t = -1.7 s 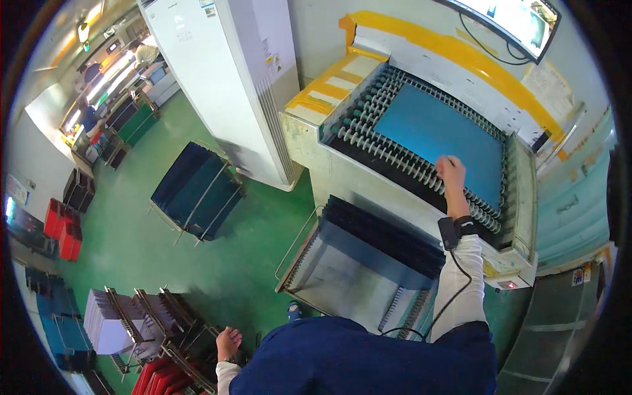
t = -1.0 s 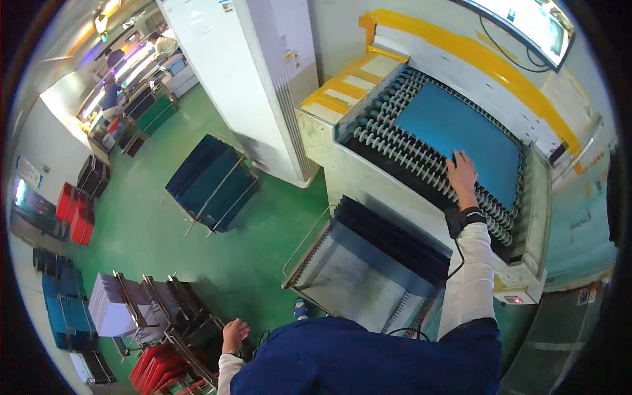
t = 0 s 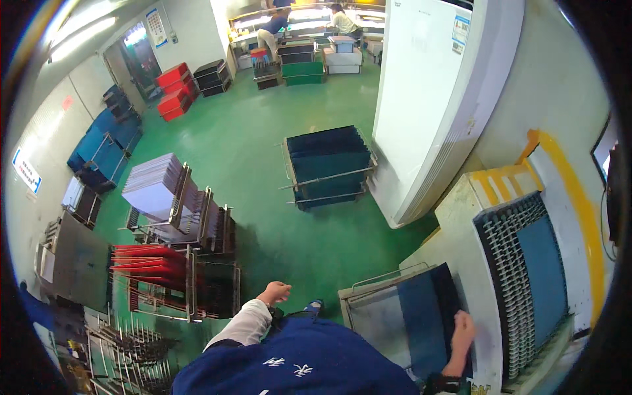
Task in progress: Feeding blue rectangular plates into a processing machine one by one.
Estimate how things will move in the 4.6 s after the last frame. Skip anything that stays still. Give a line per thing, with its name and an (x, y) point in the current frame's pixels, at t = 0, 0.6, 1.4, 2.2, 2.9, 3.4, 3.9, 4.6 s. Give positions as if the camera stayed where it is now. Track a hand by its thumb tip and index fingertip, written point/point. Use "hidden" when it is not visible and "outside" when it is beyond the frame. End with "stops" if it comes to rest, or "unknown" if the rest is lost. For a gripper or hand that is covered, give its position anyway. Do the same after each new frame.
blue rectangular plate: (423, 326) (423, 326) (423, 326) (423, 326) (419, 322) (434, 326) (492, 305) (514, 302)
left hand: (289, 286)/(289, 289) (296, 276)/(294, 281) (286, 279)/(285, 283) (289, 284)/(289, 288) (284, 285)/(284, 289) (293, 282)/(292, 287) (302, 285)/(298, 293) (291, 280)/(286, 288)
right hand: (460, 317)/(461, 313) (434, 335)/(445, 327) (435, 329)/(442, 329) (437, 327)/(447, 325) (432, 329)/(441, 327) (453, 338)/(464, 335) (498, 350)/(501, 346) (504, 338)/(502, 337)

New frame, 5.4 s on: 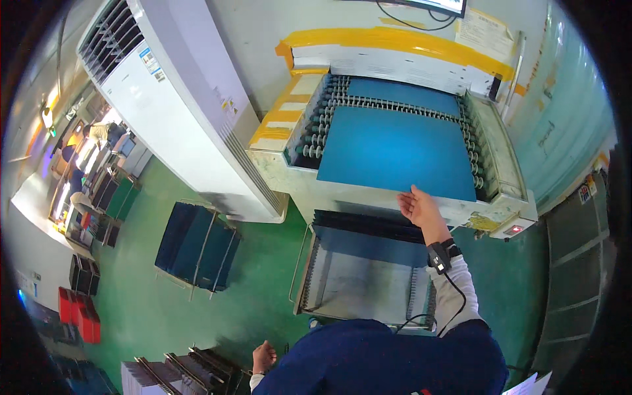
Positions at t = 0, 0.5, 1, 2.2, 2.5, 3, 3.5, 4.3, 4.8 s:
blue rectangular plate: (397, 150) (398, 149) (364, 146) stops
left hand: (264, 340)/(270, 346) (265, 342)/(269, 348) (261, 335)/(266, 342) (220, 307)/(211, 287) (215, 296)/(199, 269) (218, 292)/(209, 263) (222, 294)/(210, 264) (222, 300)/(204, 263) (212, 287)/(195, 257)
right hand: (412, 185)/(404, 193) (414, 186)/(405, 190) (396, 184)/(390, 190) (205, 357)/(171, 327) (206, 357)/(172, 324) (191, 322)/(170, 286) (198, 346)/(171, 313) (193, 328)/(170, 300) (196, 363)/(167, 331)

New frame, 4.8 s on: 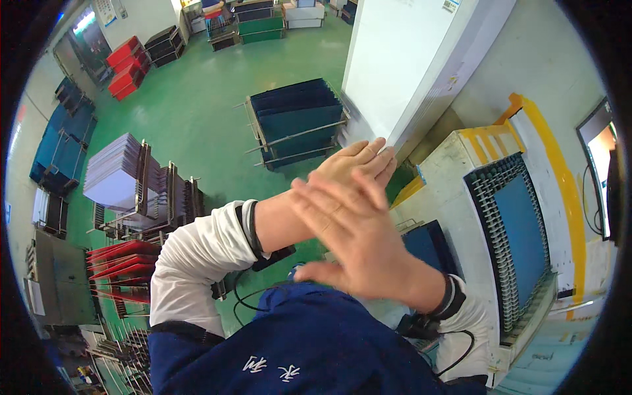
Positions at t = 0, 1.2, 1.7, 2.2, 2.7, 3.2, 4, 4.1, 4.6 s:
left hand: (377, 200)/(401, 165) (378, 204)/(403, 172) (384, 210)/(408, 181) (388, 226)/(410, 192) (385, 213)/(408, 187) (380, 219)/(406, 197) (385, 224)/(413, 194) (389, 221)/(416, 196) (384, 215)/(412, 193)
right hand: (307, 261)/(310, 194) (332, 230)/(336, 177) (339, 230)/(343, 185) (346, 224)/(350, 186) (348, 226)/(352, 188) (350, 222)/(357, 183) (333, 232)/(343, 186) (351, 223)/(360, 180) (349, 231)/(361, 188)

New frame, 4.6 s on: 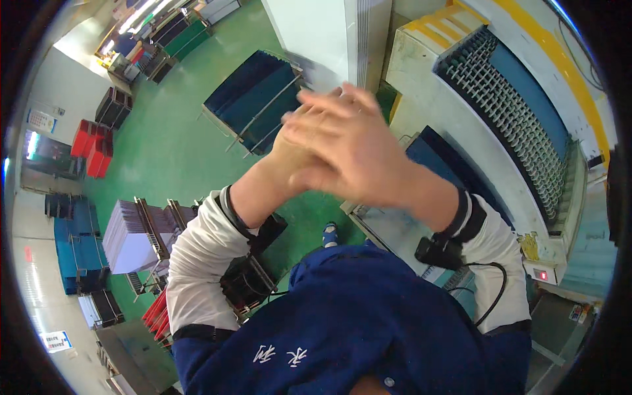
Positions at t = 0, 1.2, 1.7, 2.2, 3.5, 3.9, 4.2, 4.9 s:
left hand: (347, 149)/(363, 112) (361, 151)/(371, 118) (352, 150)/(371, 95) (353, 158)/(386, 118) (319, 173)/(309, 162) (320, 185)/(312, 182) (312, 196)/(306, 195) (311, 180)/(314, 144)
right hand: (296, 187)/(290, 137) (326, 186)/(319, 135) (451, 171)/(454, 162) (465, 196)/(468, 191) (467, 204)/(472, 191) (467, 198)/(472, 190) (466, 196)/(471, 190) (467, 193)/(472, 191)

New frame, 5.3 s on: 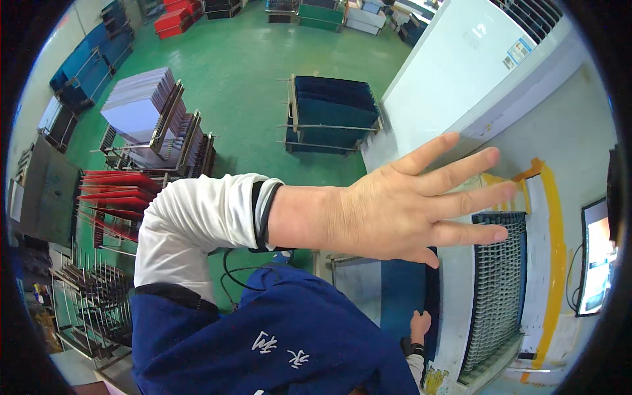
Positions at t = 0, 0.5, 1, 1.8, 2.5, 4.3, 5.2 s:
blue rectangular plate: (403, 294) (404, 295) (416, 303) (505, 306) (514, 283) (523, 273) (523, 273)
left hand: (424, 267)/(494, 237) (410, 249)/(428, 223) (399, 245)/(399, 237) (400, 253)/(396, 249) (400, 257)/(395, 253) (382, 256)/(400, 256) (393, 275)/(393, 275)
right hand: (417, 312)/(422, 313) (416, 312)/(422, 312) (438, 320)/(444, 322) (478, 345)/(478, 344) (489, 302)/(488, 302) (369, 250)/(369, 234) (404, 266)/(394, 245)

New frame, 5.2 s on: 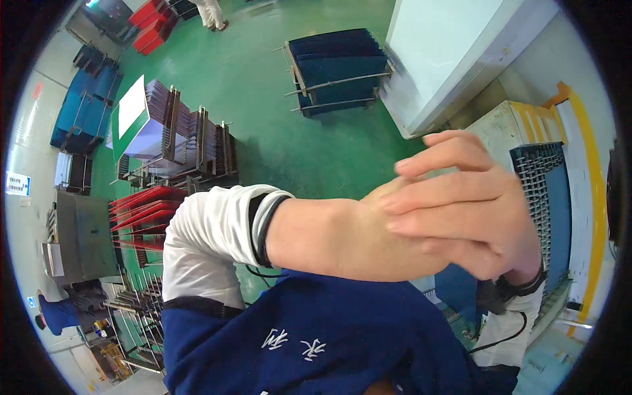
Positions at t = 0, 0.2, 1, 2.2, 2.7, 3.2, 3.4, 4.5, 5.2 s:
left hand: (430, 248)/(430, 247) (429, 248)/(432, 247) (440, 261)/(450, 254) (445, 261)/(453, 255) (441, 218)/(446, 215) (450, 228)/(473, 220) (419, 222)/(440, 208) (394, 190)/(427, 142) (423, 216)/(452, 169)
right hand: (438, 248)/(420, 223) (458, 246)/(441, 223) (454, 259)/(428, 229) (460, 278)/(446, 223) (437, 239)/(440, 196) (429, 235)/(437, 195) (475, 207)/(477, 190) (467, 267)/(475, 260) (467, 263)/(472, 262)

